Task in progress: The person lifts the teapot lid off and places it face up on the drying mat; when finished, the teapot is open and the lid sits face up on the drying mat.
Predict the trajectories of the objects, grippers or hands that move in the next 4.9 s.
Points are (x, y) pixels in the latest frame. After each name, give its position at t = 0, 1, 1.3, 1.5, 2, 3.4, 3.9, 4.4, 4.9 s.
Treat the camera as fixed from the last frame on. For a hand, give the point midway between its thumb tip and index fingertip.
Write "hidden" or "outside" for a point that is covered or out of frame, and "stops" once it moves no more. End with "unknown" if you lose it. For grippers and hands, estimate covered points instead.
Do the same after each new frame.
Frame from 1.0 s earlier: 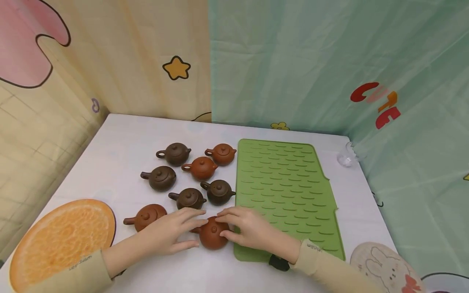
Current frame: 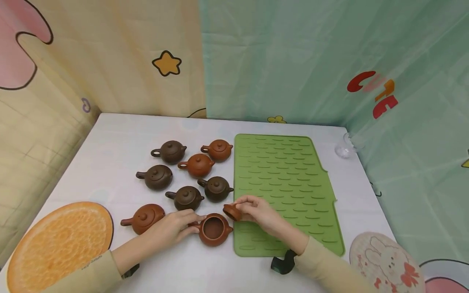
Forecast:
reddish-brown teapot lid: (232, 212) (259, 214) stops
dark brown teapot lid: (216, 186) (216, 186) (216, 186) (216, 186) (216, 186) (216, 185) (216, 185) (238, 175) (262, 186)
left hand: (200, 227) (200, 227) (200, 227) (200, 227) (200, 226) (205, 183) stops
right hand: (231, 209) (258, 210) (258, 210) (257, 209) (255, 206) (213, 185) (213, 184) (239, 172) (259, 180)

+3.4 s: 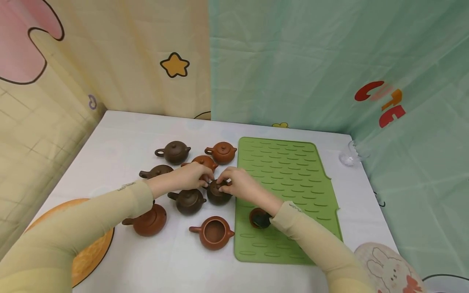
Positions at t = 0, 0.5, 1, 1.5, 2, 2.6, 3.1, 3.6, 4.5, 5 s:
dark brown teapot lid: (218, 188) (219, 188) (241, 178) (265, 191) stops
left hand: (208, 185) (206, 186) (207, 186) (207, 186) (207, 186) (207, 186) (208, 176) (211, 147) stops
right hand: (216, 188) (216, 186) (243, 176) (262, 184) (260, 183) (261, 182) (262, 174) (238, 144) (220, 147) (220, 148)

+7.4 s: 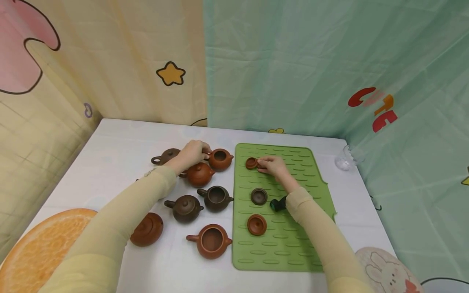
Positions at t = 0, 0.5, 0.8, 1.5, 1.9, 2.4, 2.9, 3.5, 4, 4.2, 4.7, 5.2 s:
reddish-brown teapot lid: (199, 169) (199, 169) (199, 169) (199, 169) (199, 170) (199, 170) (225, 159) (267, 160) (276, 162) (275, 163) stops
left hand: (208, 155) (206, 153) (196, 156) (186, 170) stops
right hand: (257, 161) (259, 159) (250, 155) (202, 164) (195, 169) (197, 170) (228, 155) (269, 155) (279, 156) (279, 158) (277, 161) (280, 158)

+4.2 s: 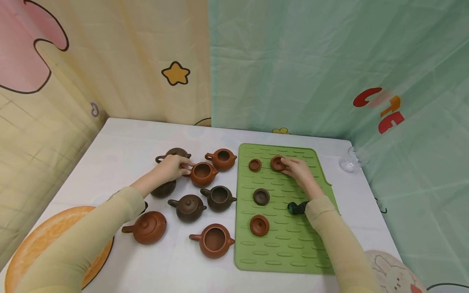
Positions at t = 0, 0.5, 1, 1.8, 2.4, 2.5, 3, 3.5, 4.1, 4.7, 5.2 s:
dark brown teapot lid: (189, 204) (189, 204) (189, 204) (189, 204) (188, 204) (188, 204) (189, 203) (223, 188) (282, 177) (281, 186) (279, 186)
left hand: (189, 169) (189, 169) (188, 167) (175, 200) (176, 202) stops
right hand: (282, 159) (280, 162) (283, 158) (215, 183) (184, 203) (184, 204) (186, 203) (227, 187) (282, 172) (282, 180) (281, 182)

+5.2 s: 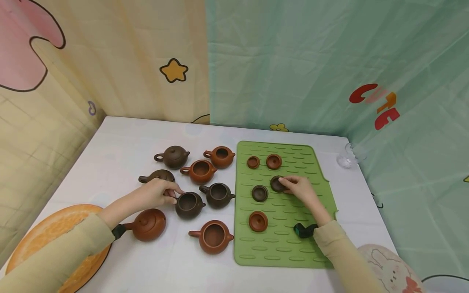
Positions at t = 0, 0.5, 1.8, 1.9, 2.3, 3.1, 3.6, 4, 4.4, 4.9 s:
reddish-brown teapot lid: (147, 221) (147, 221) (147, 221) (146, 221) (145, 222) (165, 208) (256, 190) (282, 198) (291, 215) (290, 219)
left hand: (177, 200) (173, 192) (131, 226) stops
right hand: (279, 179) (279, 177) (139, 219) (139, 222) (141, 225) (163, 206) (256, 188) (280, 192) (288, 212) (289, 218)

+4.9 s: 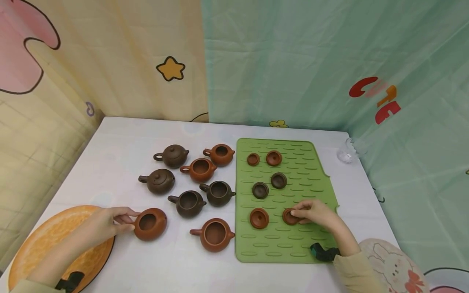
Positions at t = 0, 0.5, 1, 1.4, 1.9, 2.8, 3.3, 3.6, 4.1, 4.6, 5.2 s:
small dark brown teapot lid: (159, 177) (159, 177) (159, 177) (159, 177) (157, 176) (160, 172) (228, 155) (277, 148) (299, 153) (301, 157) (300, 157)
left hand: (133, 226) (132, 210) (139, 175) (147, 177) stops
right hand: (290, 214) (287, 198) (222, 169) (169, 172) (151, 177) (158, 171) (230, 153) (277, 146) (301, 148) (304, 152) (304, 154)

